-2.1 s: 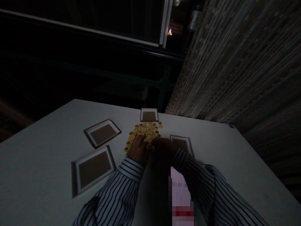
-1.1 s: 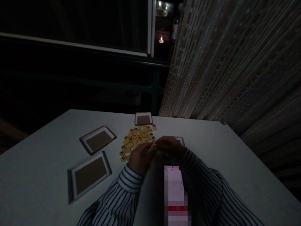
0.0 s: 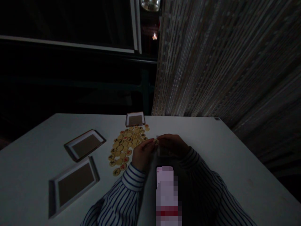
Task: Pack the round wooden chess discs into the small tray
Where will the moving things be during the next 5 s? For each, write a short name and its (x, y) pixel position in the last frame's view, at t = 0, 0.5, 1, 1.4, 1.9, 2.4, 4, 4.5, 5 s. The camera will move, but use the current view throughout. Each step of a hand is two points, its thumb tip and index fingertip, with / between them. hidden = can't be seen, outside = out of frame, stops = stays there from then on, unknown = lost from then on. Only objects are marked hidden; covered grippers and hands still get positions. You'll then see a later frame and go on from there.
left hand: (155, 143)/(154, 140) (159, 142)/(159, 141) (160, 144)/(160, 143) (160, 145)/(160, 144) (160, 146)/(161, 145) (157, 148)/(158, 145) (159, 154)/(161, 148) stops
right hand: (159, 144)/(156, 141) (162, 144)/(159, 141) (161, 147)/(159, 144) (162, 148)/(160, 146) (163, 149)/(160, 146) (169, 147)/(167, 146) (167, 153)/(166, 153) (167, 153)/(166, 152) (168, 153)/(167, 154)

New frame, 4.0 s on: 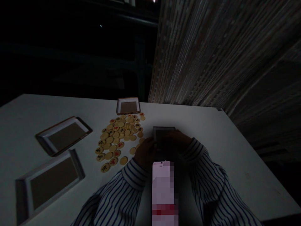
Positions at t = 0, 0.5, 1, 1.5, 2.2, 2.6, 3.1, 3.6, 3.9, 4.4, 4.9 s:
right hand: (164, 146)/(162, 145) (164, 146)/(162, 144) (165, 145)/(164, 146) (165, 146)/(164, 146) (165, 146)/(164, 147) (165, 146)/(164, 146) (168, 145)/(169, 146) (169, 144)/(169, 145) stops

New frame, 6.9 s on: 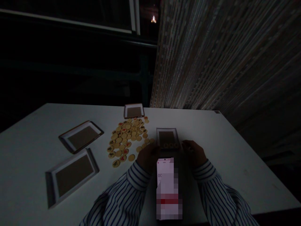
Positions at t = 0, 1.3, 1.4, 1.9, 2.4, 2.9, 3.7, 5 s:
round wooden chess disc: (116, 163) (116, 163) (116, 163) (116, 166) (118, 164) (115, 166) (123, 158) (150, 139)
left hand: (159, 150)/(160, 148) (115, 171)/(116, 163) (111, 173)/(112, 164) (115, 170)/(115, 162) (117, 168)/(119, 160) (116, 168)/(117, 161) (125, 162)/(123, 154) (153, 138)/(154, 134)
right hand: (184, 145)/(182, 142) (171, 151)/(168, 149) (165, 152)/(161, 151) (136, 163)/(133, 159) (132, 162)/(132, 162) (135, 158)/(135, 154) (148, 146)/(145, 140) (156, 137)/(155, 135)

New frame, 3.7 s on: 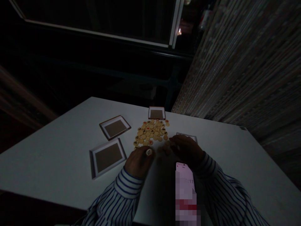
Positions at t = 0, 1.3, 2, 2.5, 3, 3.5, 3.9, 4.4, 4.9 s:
round wooden chess disc: (149, 152) (175, 140) hidden hidden hidden hidden hidden hidden hidden
left hand: (151, 155)/(150, 148) (179, 140)/(180, 136) (179, 141)/(179, 137) (179, 141)/(180, 139) (178, 141)/(178, 139) (179, 141)/(180, 139) (178, 143)/(178, 140) (179, 146)/(181, 145) (178, 148)/(181, 144)
right hand: (172, 146)/(168, 140) (181, 139)/(179, 137) (186, 138)/(184, 136) (184, 140)/(180, 138) (181, 142)/(177, 139) (180, 143)/(178, 139) (182, 142)/(181, 142) (183, 145)/(182, 144) (181, 146)/(181, 146)

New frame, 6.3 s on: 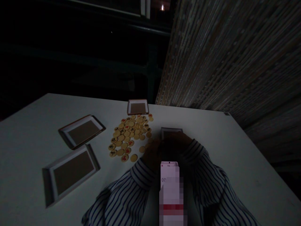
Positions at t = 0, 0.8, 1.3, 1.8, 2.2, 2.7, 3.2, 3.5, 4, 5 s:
left hand: (164, 147)/(166, 143) (163, 148)/(166, 143) (163, 148)/(166, 143) (164, 148)/(166, 143) (163, 149)/(166, 143) (163, 150)/(166, 144) (163, 148)/(165, 142) (156, 143)/(158, 139) (131, 128)/(131, 123) (137, 137)/(137, 135)
right hand: (166, 144)/(167, 145) (167, 145)/(166, 147) (167, 146)/(166, 148) (168, 144)/(169, 144) (184, 135)/(185, 133) (183, 137)/(183, 135) (183, 134)/(184, 133) (181, 128)/(182, 129) (174, 129)/(175, 130) (152, 143)/(150, 139)

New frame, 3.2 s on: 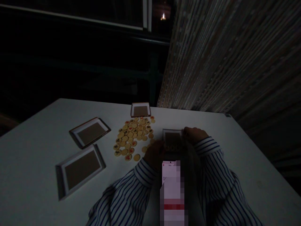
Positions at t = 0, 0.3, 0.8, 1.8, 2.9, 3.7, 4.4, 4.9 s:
left hand: (164, 148)/(167, 143) (158, 143)/(160, 140) (134, 129)/(134, 124) (139, 138)/(140, 136) (141, 138)/(143, 135) (145, 140)/(145, 133) stops
right hand: (184, 135)/(185, 134) (182, 129)/(183, 130) (175, 130)/(175, 131) (154, 143)/(152, 140) (151, 139)/(149, 134) (146, 135)/(144, 136) stops

